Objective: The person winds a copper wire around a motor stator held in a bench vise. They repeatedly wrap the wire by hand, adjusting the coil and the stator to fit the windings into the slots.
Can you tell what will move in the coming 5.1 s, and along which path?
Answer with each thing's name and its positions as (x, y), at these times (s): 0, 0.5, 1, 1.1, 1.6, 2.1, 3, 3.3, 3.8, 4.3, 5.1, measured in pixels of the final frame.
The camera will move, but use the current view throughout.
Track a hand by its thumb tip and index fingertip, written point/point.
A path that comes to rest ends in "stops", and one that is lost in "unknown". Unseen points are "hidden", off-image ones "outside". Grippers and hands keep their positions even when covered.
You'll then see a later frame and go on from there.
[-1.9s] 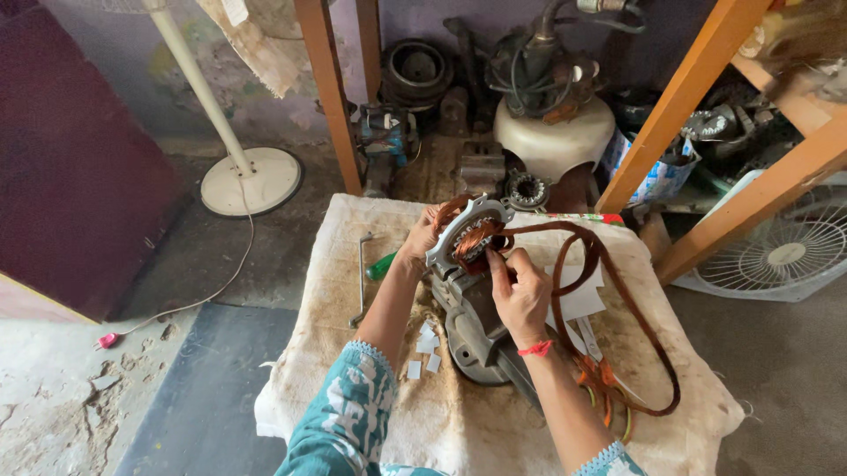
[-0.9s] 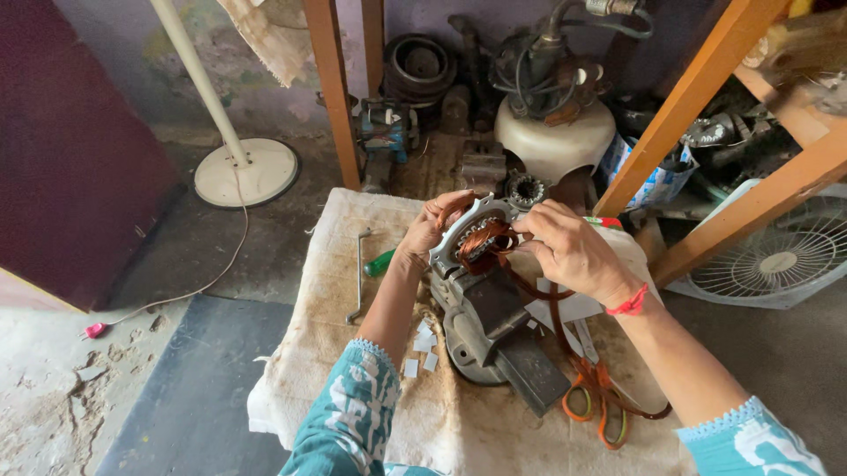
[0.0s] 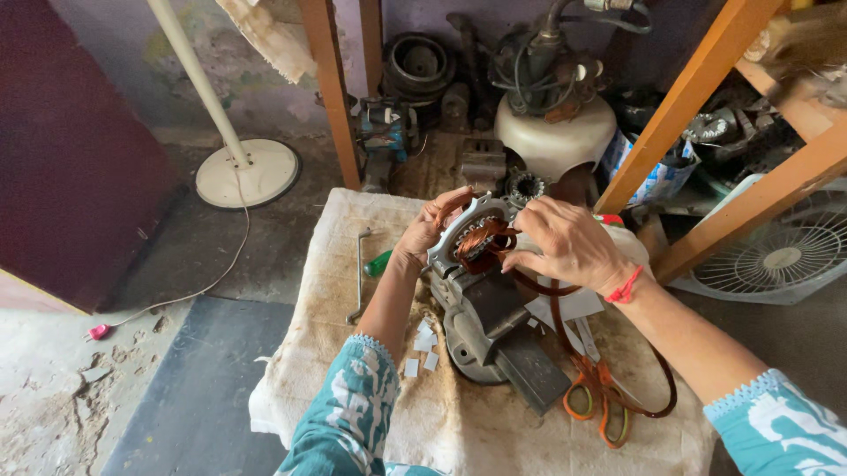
left hand: (455, 218)/(464, 193) (460, 223)/(462, 212) (459, 223)/(463, 208) (453, 216)/(462, 206) (456, 216)/(464, 208) (457, 218)/(462, 211) (453, 225)/(464, 207) (462, 227)/(467, 212) (465, 226)/(468, 202) (460, 221)/(467, 214) (467, 223)/(472, 217)
right hand: (503, 271)/(523, 226) (502, 261)/(516, 230) (500, 259)/(517, 230) (501, 258)/(518, 230) (500, 259)/(522, 235) (498, 270)/(521, 235) (492, 240)/(509, 236) (504, 239)/(512, 238) (501, 246)/(518, 213) (505, 243)/(505, 216) (506, 245)/(505, 226)

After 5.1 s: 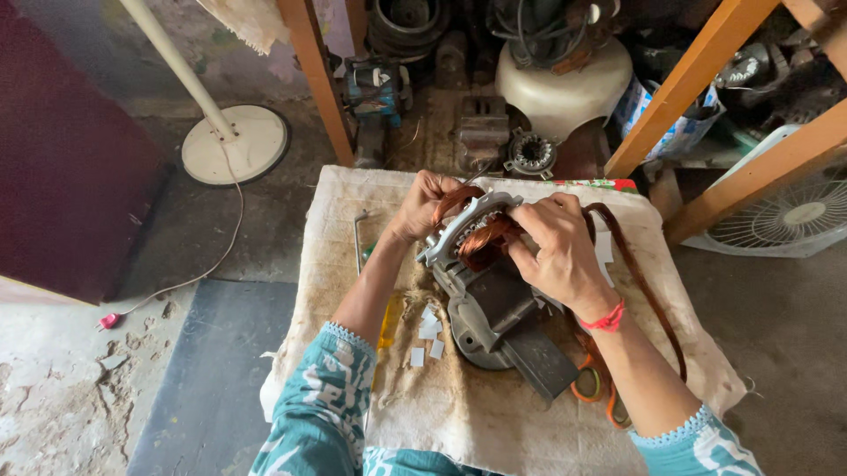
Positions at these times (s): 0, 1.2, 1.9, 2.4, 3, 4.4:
small copper wire coil: (506, 235) (560, 252) (559, 295) (573, 301) (577, 275) (526, 230)
left hand: (469, 207)/(476, 198) (532, 286)/(531, 232) (552, 290)/(560, 246) (559, 303)/(566, 273) (567, 259)/(556, 250) (532, 273)/(527, 244)
right hand: (513, 239)/(512, 219) (575, 251)/(569, 239) (570, 303)/(564, 265) (547, 312)/(547, 292) (526, 337)/(553, 284) (541, 211)/(522, 195)

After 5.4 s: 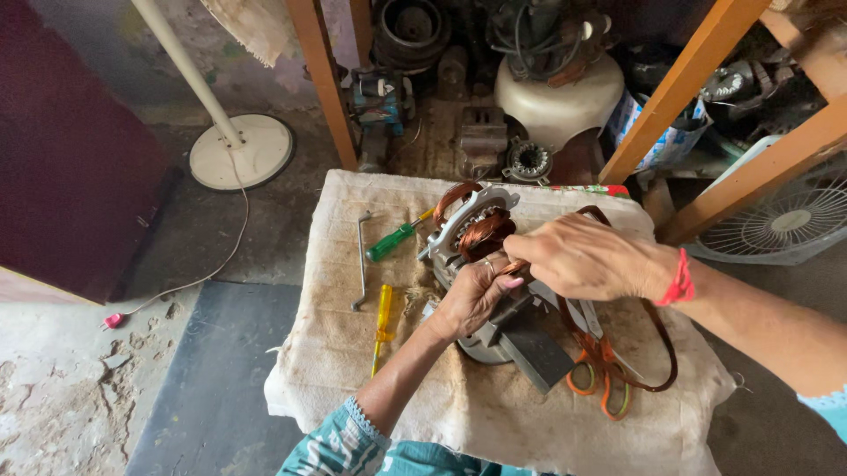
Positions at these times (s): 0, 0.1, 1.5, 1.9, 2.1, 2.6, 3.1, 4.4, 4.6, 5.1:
small copper wire coil: (516, 267) (516, 265) (525, 236) (528, 235) (515, 244) (507, 256) (525, 230) (559, 264) (556, 260) (506, 234)
left hand: (519, 278)/(531, 259) (518, 278)/(529, 260) (498, 265)/(520, 263) (495, 263)/(520, 257) (493, 271)/(514, 271) (493, 269)/(516, 257) (492, 263)/(516, 264) (549, 305)/(534, 296) (546, 297)/(536, 273) (484, 268)/(492, 279)
right hand: (529, 268)/(526, 261) (531, 263)/(526, 260) (556, 224)/(543, 213) (569, 240)/(569, 197) (513, 265)/(489, 259) (516, 241)/(527, 234) (580, 254)/(582, 231) (508, 277)/(484, 242) (510, 278)/(486, 245) (517, 269)/(502, 248)

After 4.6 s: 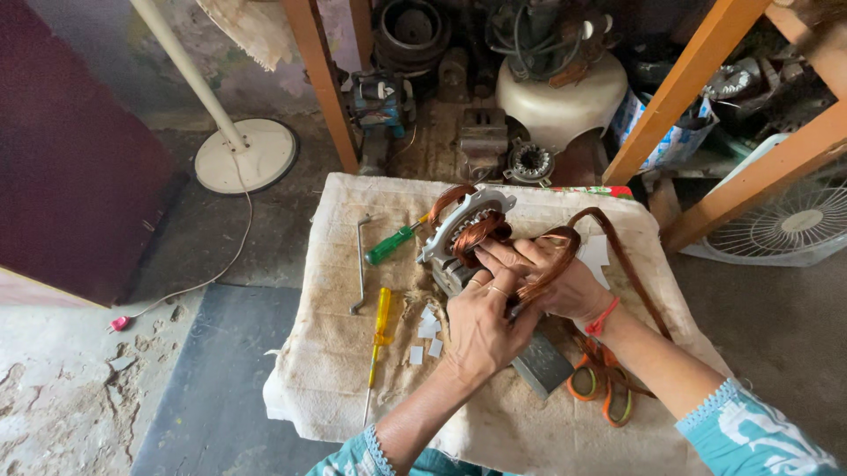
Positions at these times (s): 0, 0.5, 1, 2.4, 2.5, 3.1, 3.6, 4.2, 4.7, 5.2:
small copper wire coil: (549, 264) (501, 238) (508, 253) (538, 232) (540, 231) (537, 228) (536, 231) stops
left hand: (540, 302)/(529, 278) (477, 273)/(486, 284) (487, 285)/(497, 291) (507, 248)/(546, 208) (503, 231)/(521, 183) (483, 269)/(478, 218) (479, 242)/(477, 220) (403, 194)/(406, 185) (375, 184)/(389, 184) (385, 178)/(441, 188)
right hand: (505, 283)/(480, 249) (513, 273)/(497, 252) (494, 301)/(494, 282) (493, 259)/(499, 263) (495, 259)/(502, 262) (493, 258)/(502, 266) (490, 260)/(499, 265) (488, 262)/(494, 265) stops

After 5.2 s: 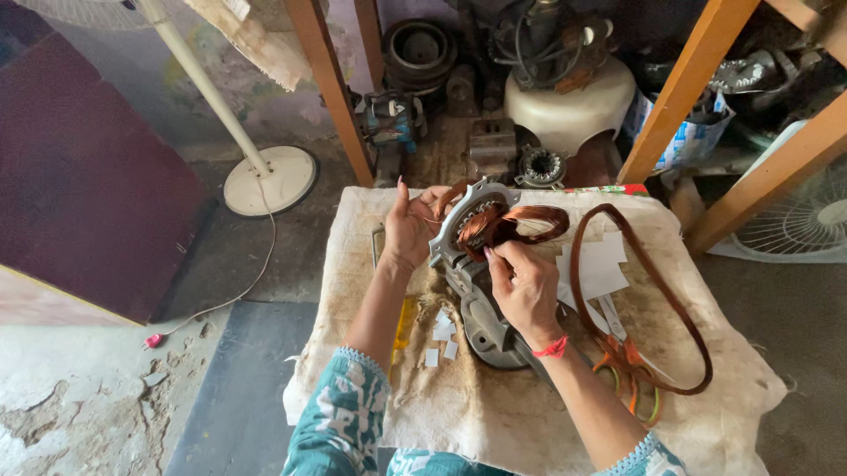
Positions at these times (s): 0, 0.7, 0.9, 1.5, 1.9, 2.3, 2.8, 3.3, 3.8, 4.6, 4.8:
left hand: (393, 181)/(448, 188) (388, 192)/(446, 190) (389, 209)/(434, 209) (388, 189)/(464, 184) (403, 183)/(459, 182) (393, 200)/(436, 198) (444, 215)/(445, 203) (458, 223)/(464, 214) (451, 225)/(481, 190) (467, 230)/(480, 213) (454, 226)/(472, 211)

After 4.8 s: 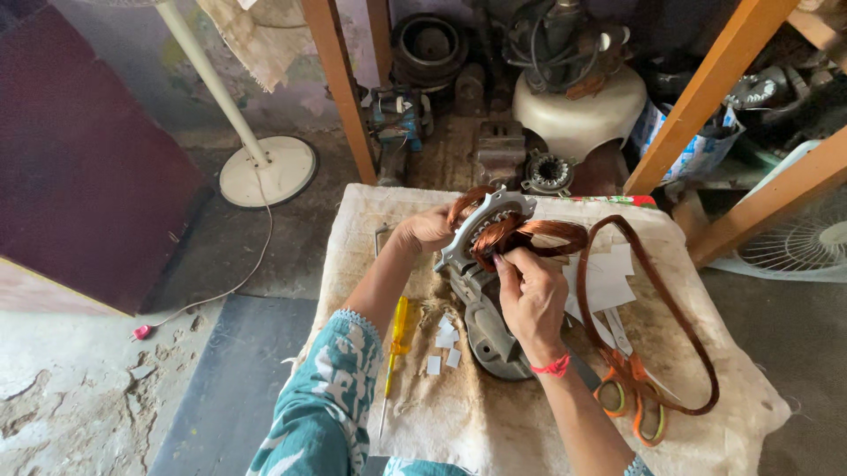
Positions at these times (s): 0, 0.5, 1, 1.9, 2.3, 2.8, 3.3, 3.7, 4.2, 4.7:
small copper wire coil: (549, 238) (555, 237) (553, 236) (549, 243) (550, 239) (524, 244) (526, 248) (524, 251) (522, 261) (518, 258)
left hand: (459, 232)/(478, 217) (447, 249)/(422, 203) (480, 233)/(487, 198) (503, 330)/(494, 310) (514, 265)/(509, 247) (503, 256)/(513, 267) (502, 269)/(509, 271) (496, 252)/(502, 271) (502, 258)/(494, 276) (518, 281)/(500, 254)
right hand: (497, 256)/(505, 264) (502, 259)/(504, 267) (512, 271)/(513, 276) (508, 273)/(513, 284) (515, 282)/(514, 275) (539, 268)/(514, 249) (547, 240)/(541, 235) (528, 288)/(517, 231) (533, 286)/(527, 258) (517, 239)/(544, 256)

